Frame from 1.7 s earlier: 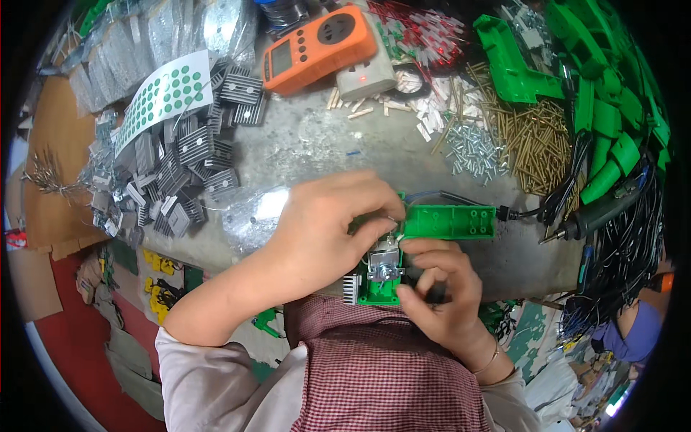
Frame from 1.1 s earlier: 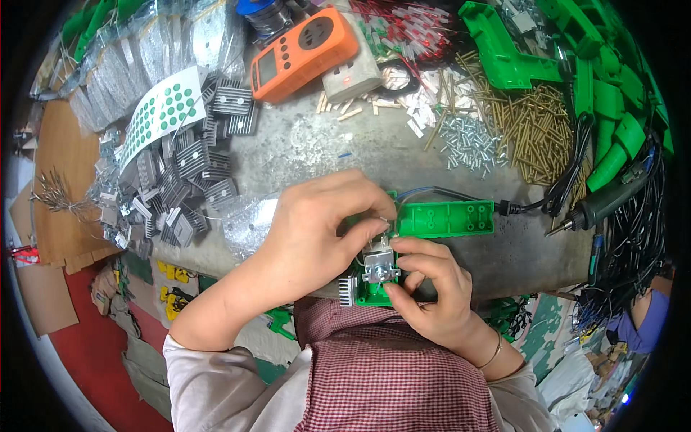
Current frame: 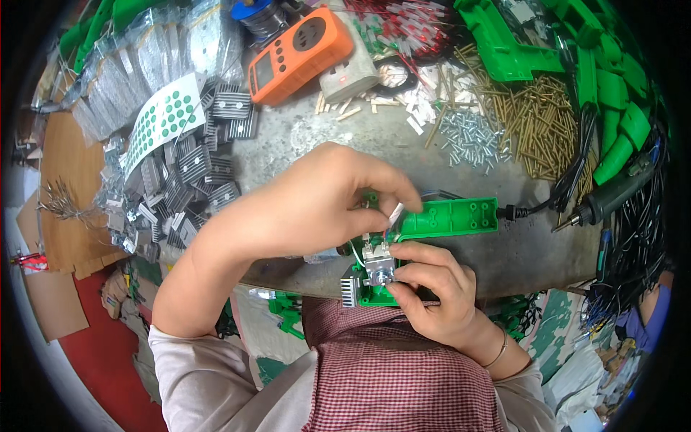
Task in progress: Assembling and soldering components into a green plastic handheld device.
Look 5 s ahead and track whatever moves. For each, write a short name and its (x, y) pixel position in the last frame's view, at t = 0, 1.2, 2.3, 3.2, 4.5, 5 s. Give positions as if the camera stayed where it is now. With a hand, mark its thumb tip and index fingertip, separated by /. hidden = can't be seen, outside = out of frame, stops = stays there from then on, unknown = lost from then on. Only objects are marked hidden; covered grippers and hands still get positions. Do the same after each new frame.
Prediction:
green tool body with bubble-wrapped heating plate: (408, 222) (403, 223) (398, 224) (370, 222) (368, 219) (378, 218)
metal thermostat with wires: (379, 268) (374, 275) (372, 277) (393, 274) hidden hidden
black power cord: (548, 203) (548, 203) (548, 203) (523, 215) (493, 225) (543, 202)
left hand: (377, 228)/(393, 215) (361, 232)/(367, 214) (356, 249)/(359, 242) (383, 302)/(380, 267) (383, 304)/(385, 252) (390, 300)/(395, 251)
right hand: (389, 287)/(399, 271) (386, 292)/(401, 263) (386, 295)/(391, 268) (518, 243)/(526, 215) (506, 235)/(505, 212) (428, 240)/(419, 224)

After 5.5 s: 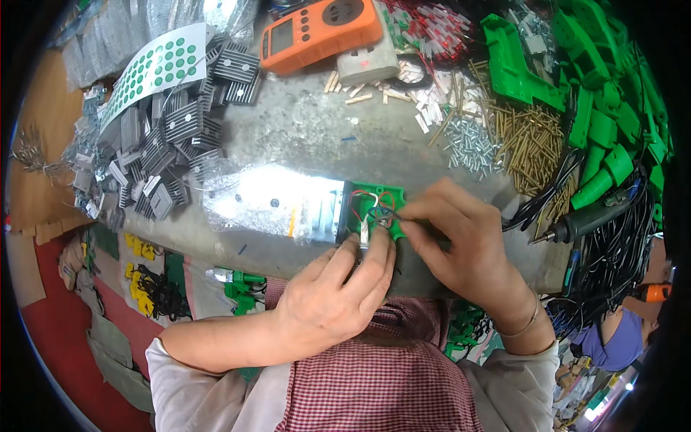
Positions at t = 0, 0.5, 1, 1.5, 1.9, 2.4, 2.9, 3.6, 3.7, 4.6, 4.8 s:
green tool body with bubble-wrapped heating plate: (374, 207) (369, 206) (364, 208) (362, 206) (348, 207) (347, 202) (363, 205) (368, 206) (365, 204) (352, 211) (356, 210)
green plastic housing cover: (514, 73) (514, 73) (514, 73) (514, 73) (514, 73) (514, 73) (514, 73) (600, 231) (585, 249) (403, 242) (403, 232)
black power cord: (520, 218) (518, 223) (517, 223) (516, 224) (538, 209) stops
left hand: (369, 284)/(383, 245) (371, 285)/(384, 243) (372, 296)/(388, 244) (371, 285)/(385, 248) (366, 284)/(380, 250) (370, 290)/(383, 249) (370, 293)/(385, 246) (369, 267)/(377, 251) (367, 265)/(375, 248) (341, 308)/(344, 268) (342, 299)/(346, 256)
right hand: (412, 230)/(403, 216) (395, 235)/(389, 222) (401, 233)/(396, 209) (395, 246)/(375, 214) (383, 238)/(365, 205) (380, 236)/(370, 211) (549, 113)/(545, 75) (554, 217)/(536, 192) (533, 216)/(526, 201) (438, 249)/(433, 207) (439, 238)/(433, 198)

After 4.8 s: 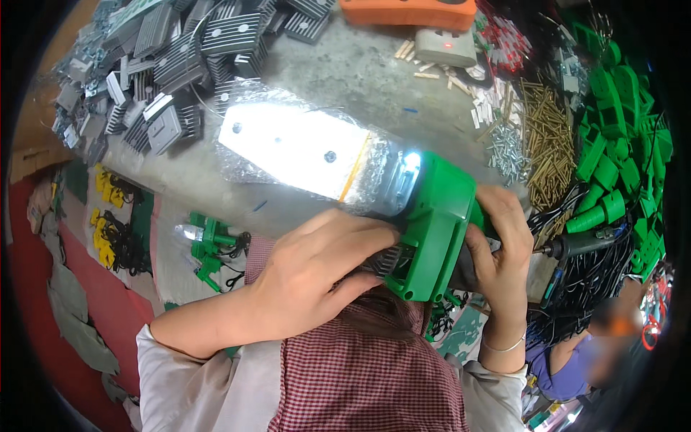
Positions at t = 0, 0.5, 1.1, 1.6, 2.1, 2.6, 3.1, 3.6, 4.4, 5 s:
green tool body with bubble-wrapped heating plate: (406, 184) (407, 183) (425, 177) (429, 180) (430, 189) (430, 180) (433, 179) (393, 157) (346, 135) (351, 147)
green plastic housing cover: (441, 216) (434, 208) (451, 191) (448, 205) (450, 201) (450, 187) (457, 186) (440, 197) (407, 178) (412, 188)
left hand: (368, 278)/(391, 230) (372, 274)/(390, 231) (393, 272)/(415, 230) (394, 274)/(415, 231) (396, 276)/(411, 228) (406, 271)/(428, 224) (401, 263)/(422, 231) (411, 313)/(458, 235) (393, 284)/(424, 200) (395, 249)/(434, 209)
right hand: (466, 229)/(474, 190) (416, 280)/(420, 242) (411, 276)/(418, 271) (421, 284)/(433, 255) (422, 288)/(424, 280) (416, 266)/(428, 270) (418, 268)/(429, 269) (471, 268)/(467, 255) (419, 275)/(412, 253) (472, 256)/(474, 231)

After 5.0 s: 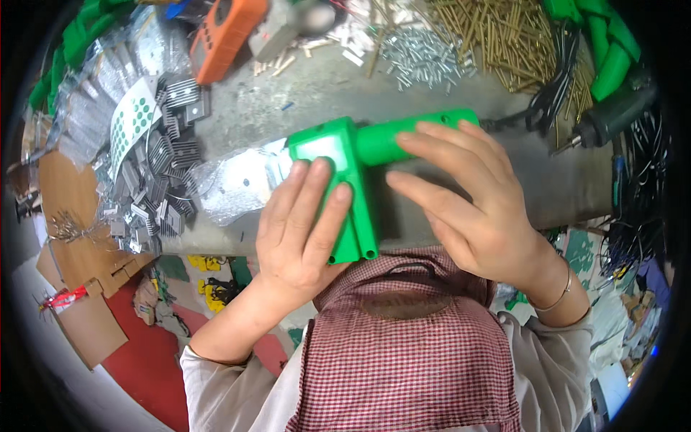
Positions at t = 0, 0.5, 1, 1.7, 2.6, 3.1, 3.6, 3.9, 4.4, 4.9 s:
green tool body with bubble-wrapped heating plate: (285, 162) (325, 184) (325, 184) (325, 184) (325, 184) (319, 192) (332, 186) (292, 166) (292, 166) (301, 166)
green plastic housing cover: (341, 167) (354, 174) (354, 174) (354, 174) (354, 174) (352, 179) (357, 181) (341, 171) (341, 171) (349, 165)
small silver screw: hidden hidden hidden (339, 119) (335, 120) (332, 124) (329, 128) stops
small silver screw: hidden hidden hidden (445, 58) (449, 131) stops
left hand: (358, 228)/(343, 183) (378, 101)/(375, 78) (405, 80)/(403, 68) (328, 128)/(343, 106) (320, 126)/(333, 106) (403, 81)/(410, 72) (339, 161)/(334, 147) (344, 279)/(338, 267) (312, 226)/(297, 211) (354, 180)/(331, 125)
right hand: (439, 204)/(401, 182) (446, 72)/(428, 42) (451, 51)/(443, 38) (446, 67)/(451, 62) (475, 155)/(483, 135) (454, 160)/(472, 114) (456, 163)/(482, 124) (478, 144)/(484, 116) (501, 91)/(507, 89) (382, 271)/(383, 262)

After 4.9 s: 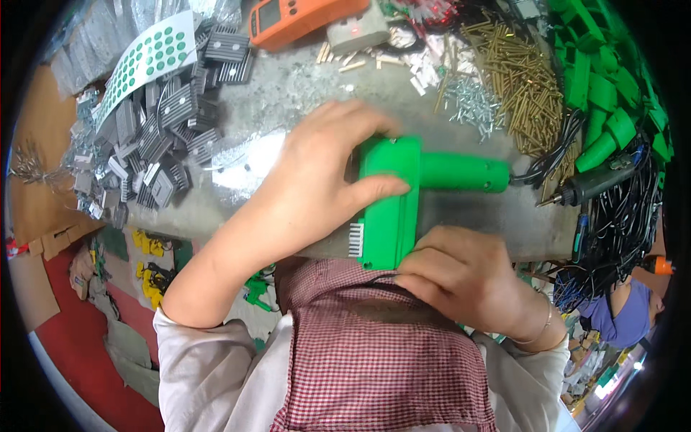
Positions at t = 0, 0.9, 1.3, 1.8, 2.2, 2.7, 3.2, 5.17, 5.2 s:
green tool body with bubble-wrapped heating plate: (362, 167) (379, 198) (379, 198) (379, 198) (316, 182) (404, 196) (311, 192) (362, 192) (364, 192)
green plastic housing cover: (395, 178) (387, 196) (387, 196) (387, 196) (382, 256) (386, 199) (406, 189) (383, 189) (385, 189)
long brass screw: hidden hidden (538, 79) (428, 207) hidden hidden hidden hidden hidden
long brass screw: (442, 92) (440, 68) (440, 59) (439, 133) hidden hidden hidden hidden hidden
left hand: (398, 193)/(388, 137) (403, 109)/(405, 100) (421, 99)/(413, 90) (400, 144)/(431, 114) (437, 207)/(471, 176) (400, 156)/(415, 143) (410, 203)/(434, 156) (451, 214)/(457, 193) (453, 217)/(459, 196)
right hand: (406, 280)/(415, 271) (459, 77)/(452, 68) (533, 92)/(540, 74) (445, 221)/(452, 212) (431, 209)/(441, 212) (572, 213)/(594, 207) (584, 179)/(609, 185) (637, 277)/(615, 184) (639, 277)/(616, 185)

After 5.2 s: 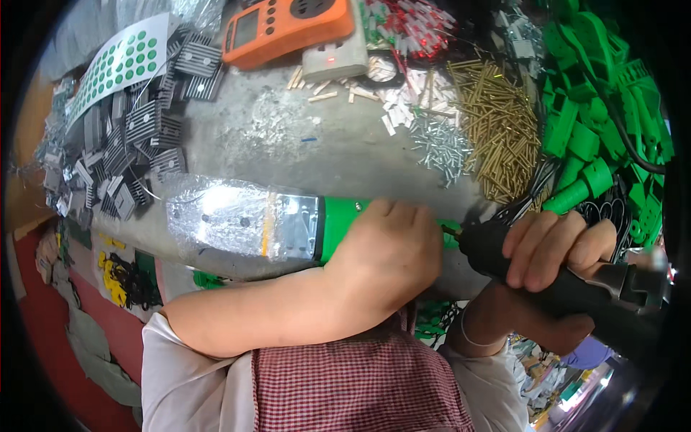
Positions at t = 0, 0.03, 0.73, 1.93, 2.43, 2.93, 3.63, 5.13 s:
green tool body with bubble-wrapped heating plate: (317, 229) (319, 229) (319, 224) (367, 166) (359, 165) (364, 177) (370, 180) (335, 265)
green plastic housing cover: (341, 221) (343, 221) (339, 217) (388, 171) (377, 176) (379, 188) (388, 189) (365, 265)
black electric screwdriver: (561, 286) (560, 285) (532, 314) (561, 313) (357, 392) (397, 418) (382, 408) (506, 236)
left hand: (407, 254)/(415, 235) (408, 256)/(417, 237) (407, 256)/(418, 225) (373, 259)/(412, 221) (376, 247)/(396, 231) (372, 259)/(399, 240) (385, 274)/(399, 254) (336, 293)/(322, 229)
right hand: (579, 358)/(578, 260) (582, 357)/(580, 261) (538, 397)/(566, 288) unknown

